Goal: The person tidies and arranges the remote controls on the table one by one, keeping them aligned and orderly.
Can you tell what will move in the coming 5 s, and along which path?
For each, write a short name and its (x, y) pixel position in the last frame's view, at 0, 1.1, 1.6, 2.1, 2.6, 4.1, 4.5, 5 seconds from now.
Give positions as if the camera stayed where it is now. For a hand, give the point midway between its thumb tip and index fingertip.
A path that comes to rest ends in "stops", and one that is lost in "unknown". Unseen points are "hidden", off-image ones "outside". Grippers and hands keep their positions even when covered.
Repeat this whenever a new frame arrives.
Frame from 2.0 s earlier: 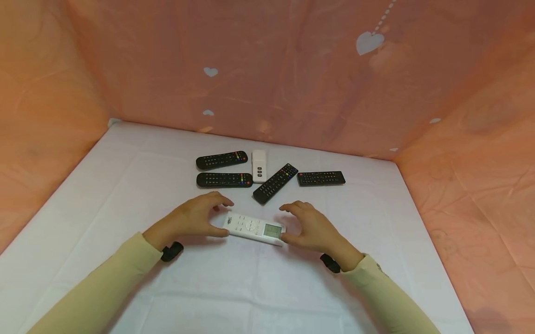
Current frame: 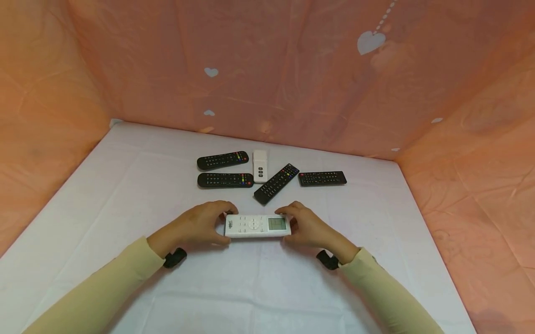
white remote with display: (257, 225) (260, 230) (259, 229) (259, 222) (259, 221) (242, 219) (225, 221) (208, 218)
left hand: (230, 231) (234, 230) (234, 230) (234, 219) (235, 229) (222, 236) (207, 240) (193, 240)
right hand: (277, 227) (282, 215) (281, 216) (281, 209) (279, 207) (260, 200) (239, 199) (218, 195)

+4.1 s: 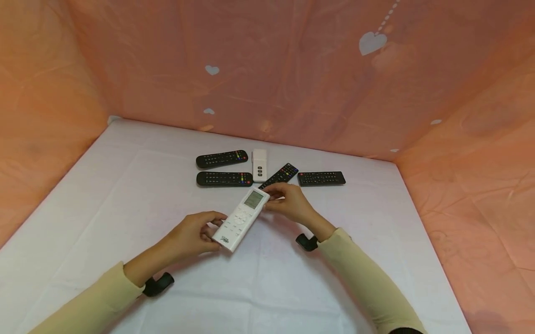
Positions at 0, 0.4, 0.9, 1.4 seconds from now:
white remote with display: (242, 219) (224, 220) (207, 217) (197, 216)
left hand: (221, 236) (206, 239) (192, 239) (182, 236)
right hand: (260, 200) (238, 198) (218, 195) (208, 196)

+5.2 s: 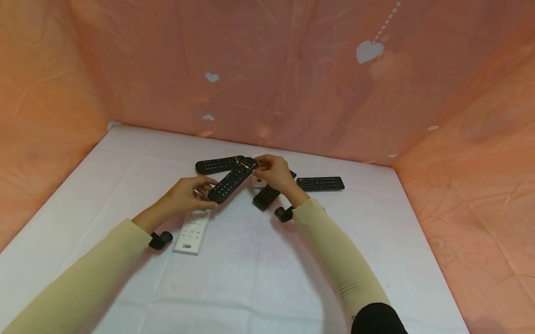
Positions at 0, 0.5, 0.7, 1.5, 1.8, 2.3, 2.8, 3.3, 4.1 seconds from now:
rounded black remote: (232, 181) (231, 191) (229, 195) (221, 218) (219, 222) (217, 222) (215, 219) stops
left hand: (213, 195) (216, 207) (215, 212) (208, 237) (208, 244) (206, 242) (205, 237) (201, 235) (194, 197)
right hand: (250, 165) (244, 170) (241, 175) (229, 195) (227, 200) (226, 200) (223, 197) (221, 194) (231, 178)

